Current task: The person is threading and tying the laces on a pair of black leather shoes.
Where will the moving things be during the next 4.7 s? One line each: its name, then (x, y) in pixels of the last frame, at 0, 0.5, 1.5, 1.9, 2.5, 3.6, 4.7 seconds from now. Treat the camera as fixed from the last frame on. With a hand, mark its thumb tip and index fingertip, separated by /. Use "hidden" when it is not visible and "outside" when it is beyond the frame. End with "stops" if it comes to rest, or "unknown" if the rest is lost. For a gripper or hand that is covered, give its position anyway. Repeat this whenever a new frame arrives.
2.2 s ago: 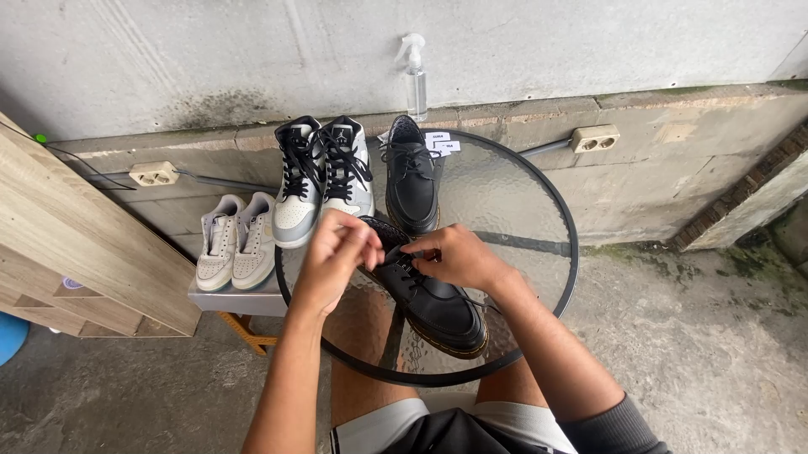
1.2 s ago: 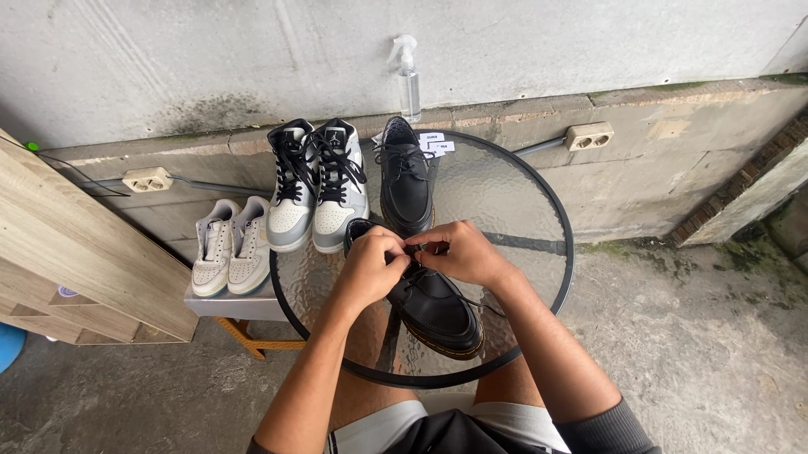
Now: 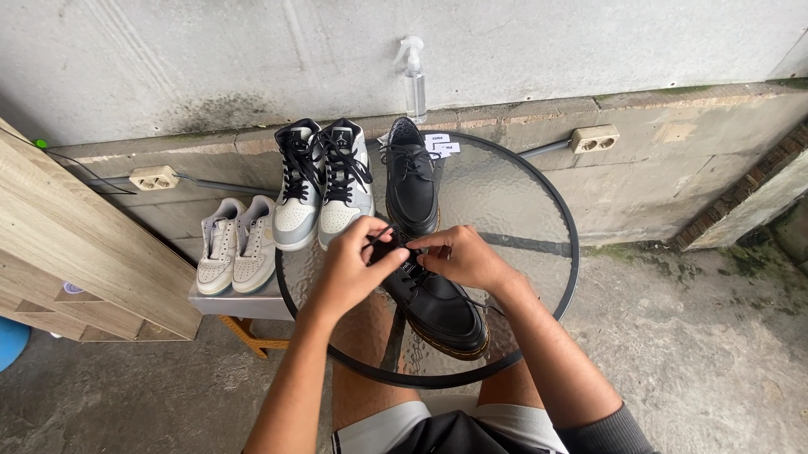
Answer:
black shoelace: (409, 265) (423, 262) (416, 263) (416, 260) (415, 266) (425, 277) (410, 279)
left hand: (404, 253)/(392, 234) (414, 260)/(401, 223) (407, 261)/(401, 261) (409, 256)/(404, 258) (407, 259)/(396, 261) (401, 262)/(384, 257) (410, 275)/(418, 272)
right hand: (421, 259)/(407, 245) (427, 255)/(413, 241) (422, 256)/(406, 240) (411, 319)/(418, 238) (416, 319)/(422, 243) (436, 288)/(434, 288) (421, 280)/(417, 276)

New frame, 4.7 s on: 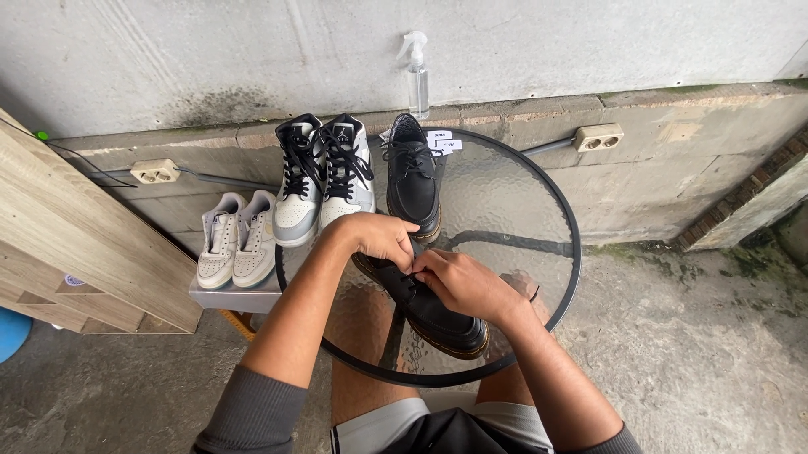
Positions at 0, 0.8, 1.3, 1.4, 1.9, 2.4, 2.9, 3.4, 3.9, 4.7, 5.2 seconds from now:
black shoelace: (412, 276) (416, 276) (414, 273) (414, 272) (404, 251) (409, 254) (413, 241) (410, 258) (414, 257) (422, 254) (423, 263)
left hand: (411, 273)/(419, 270) (411, 280)/(409, 272) (409, 265)/(407, 266) (406, 258)/(406, 268) (395, 197)/(407, 212) (440, 173)/(446, 179) (419, 181)/(432, 194) (364, 177)/(371, 186) (360, 172)/(367, 178) (385, 195)/(385, 195) (395, 204)/(397, 201)
right hand: (422, 277)/(419, 274) (423, 280)/(422, 277) (426, 280)/(422, 276) (424, 280)/(422, 276) (425, 282)/(420, 274) (426, 256)/(428, 230) (413, 266)/(408, 259) (435, 222)/(429, 241) (517, 175)/(502, 179) (547, 195)/(532, 199) (502, 283)/(483, 294)

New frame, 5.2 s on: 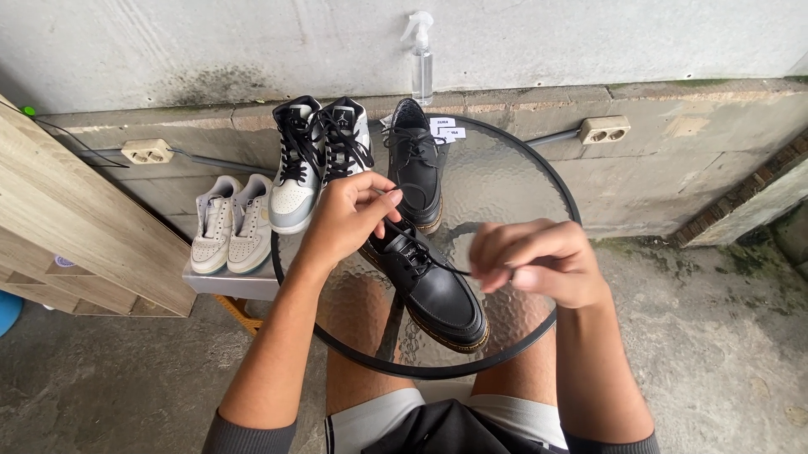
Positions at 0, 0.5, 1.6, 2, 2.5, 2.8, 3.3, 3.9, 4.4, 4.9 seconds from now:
black shoelace: (425, 257) (424, 258) (448, 247) (449, 261) (446, 262) (446, 261) (440, 260) (424, 258) (421, 255) (416, 248)
left hand: (397, 194)/(399, 191) (433, 167)/(437, 172) (410, 229)/(399, 239) (421, 252)/(416, 247) (417, 253)/(418, 246) (415, 253)/(418, 245) (416, 252)/(416, 243) (414, 251)/(410, 249) (393, 244)/(393, 242) (374, 215)/(379, 215)
right hand: (511, 283)/(489, 293) (542, 353)/(508, 348) (525, 182)/(524, 177) (439, 231)/(437, 214) (426, 239)/(428, 229) (427, 239)/(427, 231) (429, 236)/(424, 229) (425, 247)/(418, 228) stops

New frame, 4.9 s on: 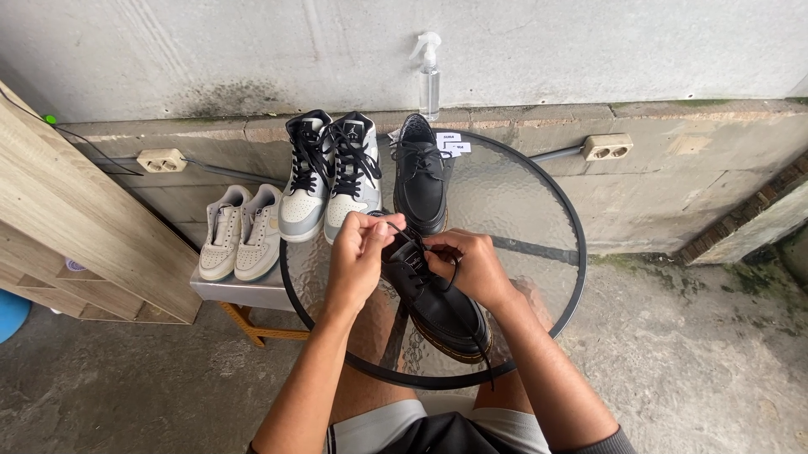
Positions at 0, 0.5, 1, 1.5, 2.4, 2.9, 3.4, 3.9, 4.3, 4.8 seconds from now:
black shoelace: (422, 257) (435, 266) (429, 265) (432, 259) (424, 257) (408, 255) (398, 248) (405, 259) (408, 261) (418, 262)
left hand: (383, 224)/(387, 224) (422, 254)/(428, 248) (413, 255)/(423, 251) (415, 259)/(416, 253) (400, 253)/(400, 254) (371, 256)/(371, 258) (339, 236)/(340, 237) (381, 222)/(385, 222) (386, 245)/(386, 237) (406, 250)/(411, 256)
right hand: (428, 252)/(425, 239) (437, 249)/(434, 239) (452, 237)/(442, 216) (429, 266)/(427, 250) (428, 263)/(435, 264) (432, 262)/(434, 265) (426, 261)/(431, 265) (429, 260)/(433, 265) (426, 259)/(428, 260) (404, 315)/(428, 244)

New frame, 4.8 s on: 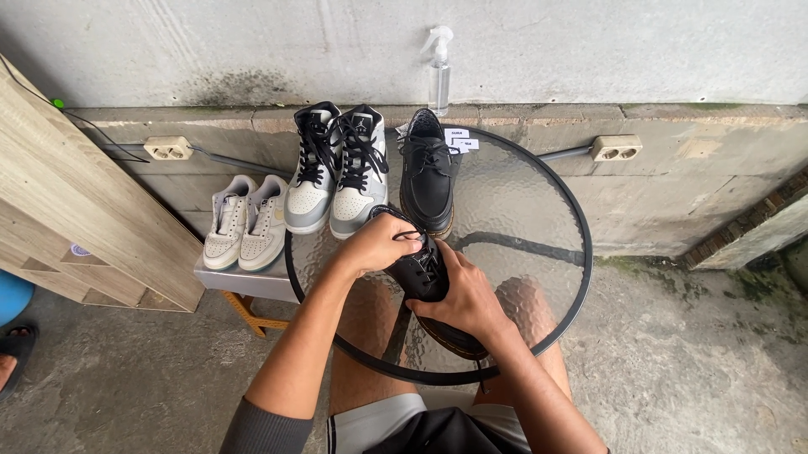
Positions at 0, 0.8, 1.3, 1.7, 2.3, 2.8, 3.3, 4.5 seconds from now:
black shoelace: (425, 257) (430, 266) (430, 266) (434, 263) (434, 263) (434, 263) (434, 263) (462, 261)
left hand: (414, 245)/(419, 252) (427, 262)/(423, 261) (427, 259)/(428, 252) (433, 251)/(436, 247) (428, 277)/(434, 255) (429, 278)/(432, 259) (425, 255)/(419, 247) (411, 237)/(421, 244)
right hand: (410, 310)/(436, 240) (411, 308)/(436, 243) (412, 303)/(438, 240) (414, 307)/(437, 245) (408, 310)/(436, 244) (407, 310)/(434, 244) (407, 309)/(437, 242) (565, 235)/(563, 269)

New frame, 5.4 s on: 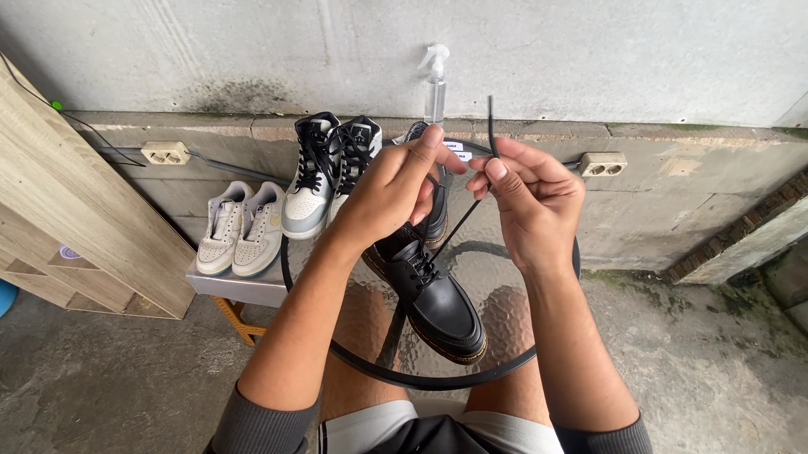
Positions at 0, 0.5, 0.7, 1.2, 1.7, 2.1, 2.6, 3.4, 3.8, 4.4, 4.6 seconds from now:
black shoelace: (452, 232) (465, 239) (468, 241) (467, 270) (450, 259) (432, 266) (420, 279) (403, 273) (400, 271) (408, 273) (407, 274)
left hand: (429, 134)/(461, 174) (468, 134)/(493, 171) (494, 145)/(514, 185) (410, 239)/(409, 240) (395, 266)/(396, 264) (396, 265)/(398, 266) (397, 262)/(402, 265) (391, 266)/(396, 269) (393, 260)/(393, 267) (398, 268)/(398, 265) (395, 269)/(396, 266)
right hand: (492, 167)/(499, 140) (535, 173)/(536, 156) (534, 181)/(535, 168) (473, 226)/(471, 218) (454, 200)/(455, 200) (438, 223)/(433, 223) (416, 263)/(417, 257) (407, 271)/(407, 273) (397, 269)/(399, 267) (412, 263)/(398, 268) (408, 263)/(396, 265)

